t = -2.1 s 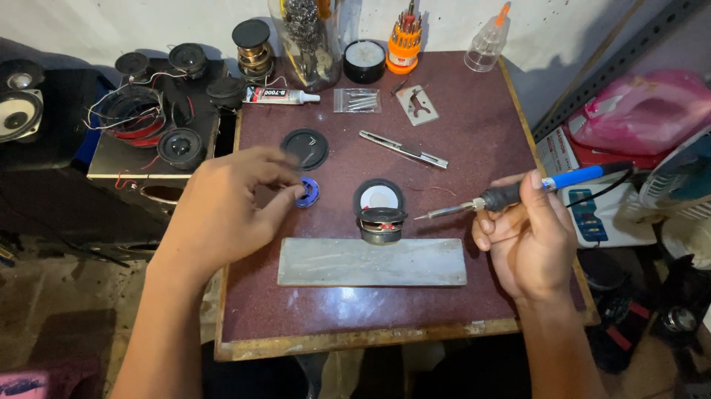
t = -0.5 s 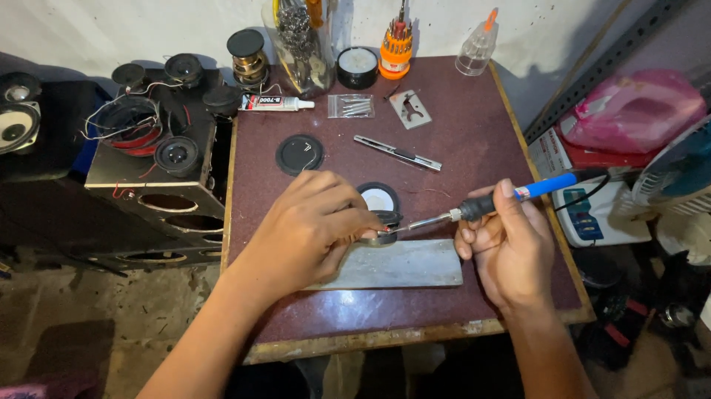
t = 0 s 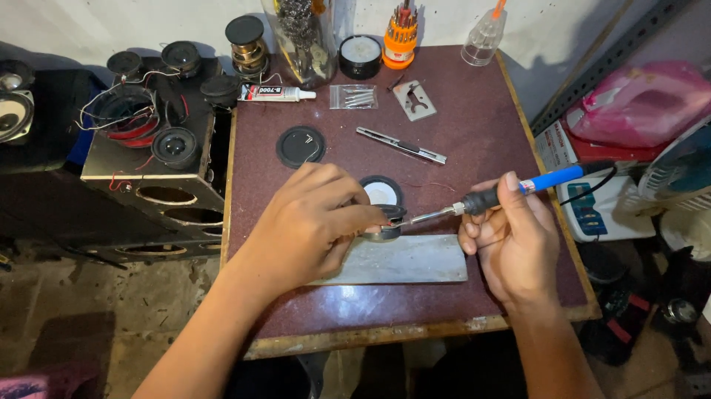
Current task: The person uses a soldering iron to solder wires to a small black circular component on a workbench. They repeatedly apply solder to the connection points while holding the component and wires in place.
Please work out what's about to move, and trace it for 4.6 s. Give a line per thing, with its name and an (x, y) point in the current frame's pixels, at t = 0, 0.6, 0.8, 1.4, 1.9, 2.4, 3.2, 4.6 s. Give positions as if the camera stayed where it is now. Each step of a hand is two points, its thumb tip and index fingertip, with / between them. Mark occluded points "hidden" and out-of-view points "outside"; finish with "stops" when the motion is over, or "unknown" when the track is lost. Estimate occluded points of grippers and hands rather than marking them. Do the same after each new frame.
blue-handled soldering iron: (500, 194) (496, 195) (495, 194) (492, 193) (493, 194) (490, 192) (490, 226) (500, 227)
short thin wire: (388, 226) (388, 227) (387, 226) (389, 225) (389, 226) (388, 225) (426, 243) (424, 241)
left hand: (346, 218)/(381, 222) (345, 215)/(381, 219) (347, 214)/(380, 218) (348, 214)/(382, 219) (346, 217)/(383, 222) (344, 219)/(381, 223) (412, 241)/(417, 239) (407, 243)/(410, 242)
right hand: (509, 177)/(476, 194) (505, 175)/(473, 194) (505, 175)/(473, 194) (501, 174)/(471, 194) (502, 174)/(471, 196) (499, 173)/(469, 193) (446, 252)/(464, 214) (449, 247)/(479, 211)

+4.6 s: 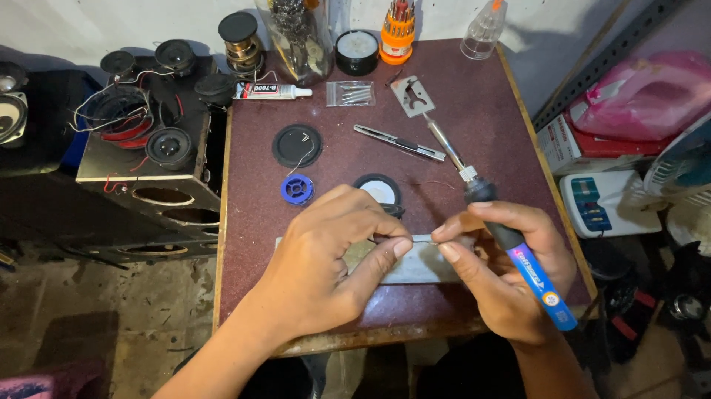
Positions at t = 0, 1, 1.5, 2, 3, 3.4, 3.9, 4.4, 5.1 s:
blue-handled soldering iron: (500, 227) (497, 226) (503, 234) (506, 216) (524, 203) (522, 204) (518, 199) (514, 198) (509, 199)
short thin wire: (422, 242) (422, 245) (425, 249) (378, 223) (384, 225) (383, 224) (383, 226) stops
left hand: (404, 245)/(407, 244) (405, 241)/(406, 250) (416, 244)/(412, 248) (369, 226)/(372, 227) (374, 223)/(378, 222) (363, 227)/(373, 223) (375, 227)/(373, 225) stops
right hand: (448, 247)/(479, 211) (440, 251)/(469, 210) (439, 254)/(481, 220) (485, 229)/(489, 187) (507, 211)/(508, 168) (527, 207)/(493, 177) (524, 195)/(490, 190) (521, 188)/(489, 195) (508, 187)/(481, 194)

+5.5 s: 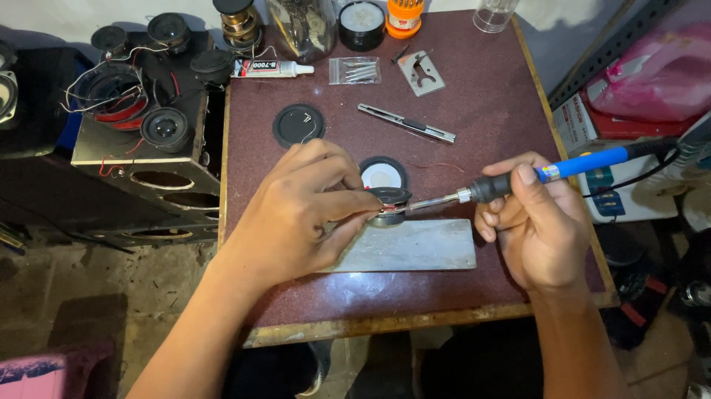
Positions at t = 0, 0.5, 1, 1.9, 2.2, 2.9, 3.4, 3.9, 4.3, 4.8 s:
right hand: (523, 167)/(492, 176) (523, 168)/(493, 175) (521, 168)/(491, 175) (533, 167)/(498, 175) (526, 170)/(495, 175) (525, 168)/(494, 176) (525, 168)/(494, 175) (538, 165)/(500, 175) (533, 167)/(499, 176) (530, 168)/(497, 176)

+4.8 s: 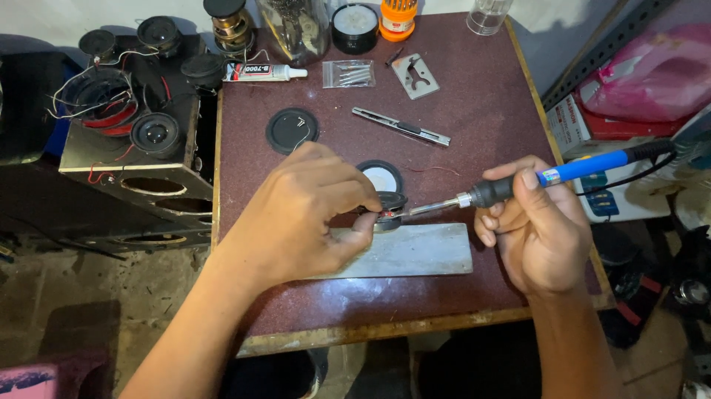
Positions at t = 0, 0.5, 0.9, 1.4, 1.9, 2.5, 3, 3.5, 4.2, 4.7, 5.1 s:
blue-handled soldering iron: (524, 184) (522, 184) (520, 183) (518, 183) (517, 182) (515, 181) (518, 179) (514, 181) stops
right hand: (525, 173)/(492, 180) (523, 172)/(490, 179) (520, 173)/(487, 180) (518, 172)/(488, 179) (517, 172)/(487, 179) (515, 170)/(485, 178) (523, 167)/(488, 178) (516, 169)/(486, 179) (510, 165)/(479, 176) (523, 160)/(488, 173) (516, 163)/(483, 176)

